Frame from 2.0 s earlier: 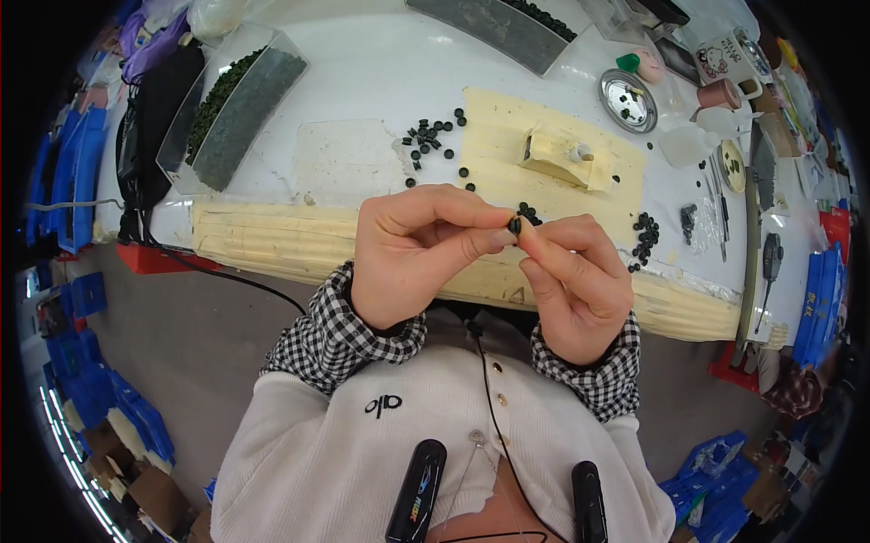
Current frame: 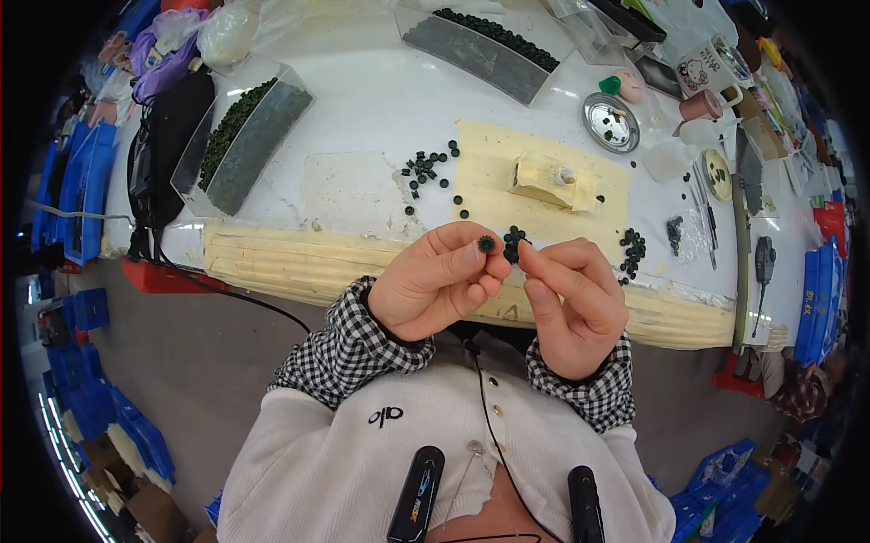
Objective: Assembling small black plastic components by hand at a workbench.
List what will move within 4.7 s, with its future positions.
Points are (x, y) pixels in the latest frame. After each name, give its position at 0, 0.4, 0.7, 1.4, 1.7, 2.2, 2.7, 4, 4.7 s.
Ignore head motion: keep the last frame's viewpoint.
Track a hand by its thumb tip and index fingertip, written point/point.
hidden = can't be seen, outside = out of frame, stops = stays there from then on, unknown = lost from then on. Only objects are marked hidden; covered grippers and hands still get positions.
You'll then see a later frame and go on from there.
small black plastic wheel: (487, 244) (494, 239) (501, 243) (496, 240) (451, 249) (449, 246) (449, 246) (389, 206) (395, 203)
left hand: (465, 243)/(492, 236) (472, 242)/(491, 232) (484, 258)/(487, 234) (481, 253)/(481, 234) (434, 251)/(444, 237) (393, 245)/(395, 230) (433, 262)/(440, 230) (394, 218)/(326, 152) (380, 214)/(395, 179)
right hand: (528, 280)/(527, 245) (527, 283)/(525, 244) (518, 282)/(515, 244) (521, 275)/(519, 242) (534, 275)/(532, 245) (545, 277)/(544, 250) (542, 277)/(539, 249) unknown

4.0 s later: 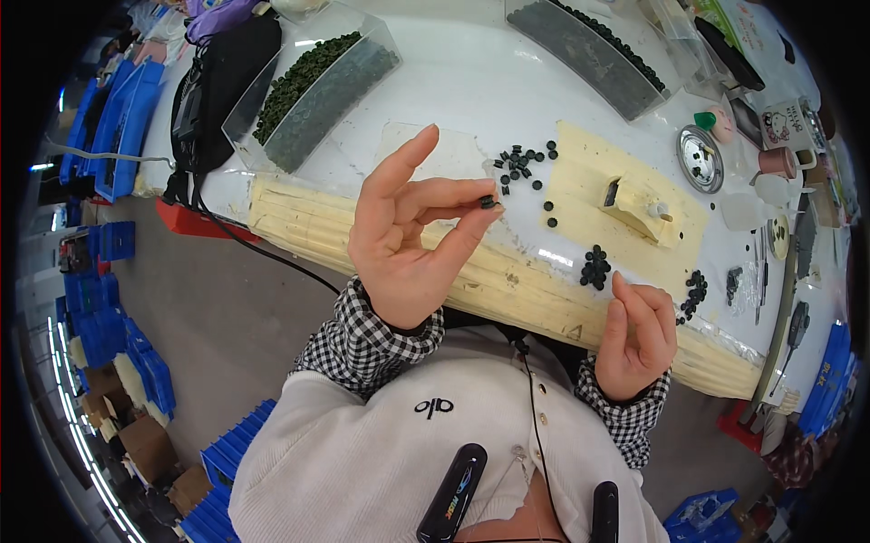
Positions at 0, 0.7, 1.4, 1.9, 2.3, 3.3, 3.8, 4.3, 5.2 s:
small black plastic wheel: (487, 202) (497, 200) (496, 197) (528, 227) (574, 255) (591, 264) (594, 262) (586, 272) (585, 274)
left hand: (484, 213)/(423, 125) (474, 208)/(497, 173) (469, 205)/(492, 172) (501, 232)/(525, 206) (557, 267)/(572, 231) (569, 305)/(591, 261) (568, 296)/(589, 258) (562, 285)/(579, 261) (557, 282)/(577, 262)

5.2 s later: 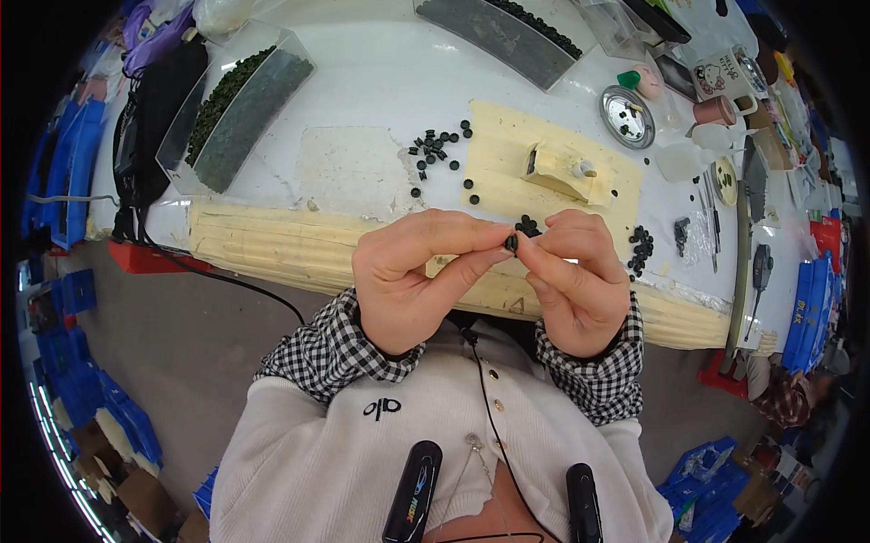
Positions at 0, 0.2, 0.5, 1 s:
small black plastic wheel: (511, 243) (510, 243) (510, 244) (457, 198)
left hand: (484, 256)/(499, 232) (487, 256)/(500, 232) (488, 255)/(500, 231) (430, 191)/(441, 175)

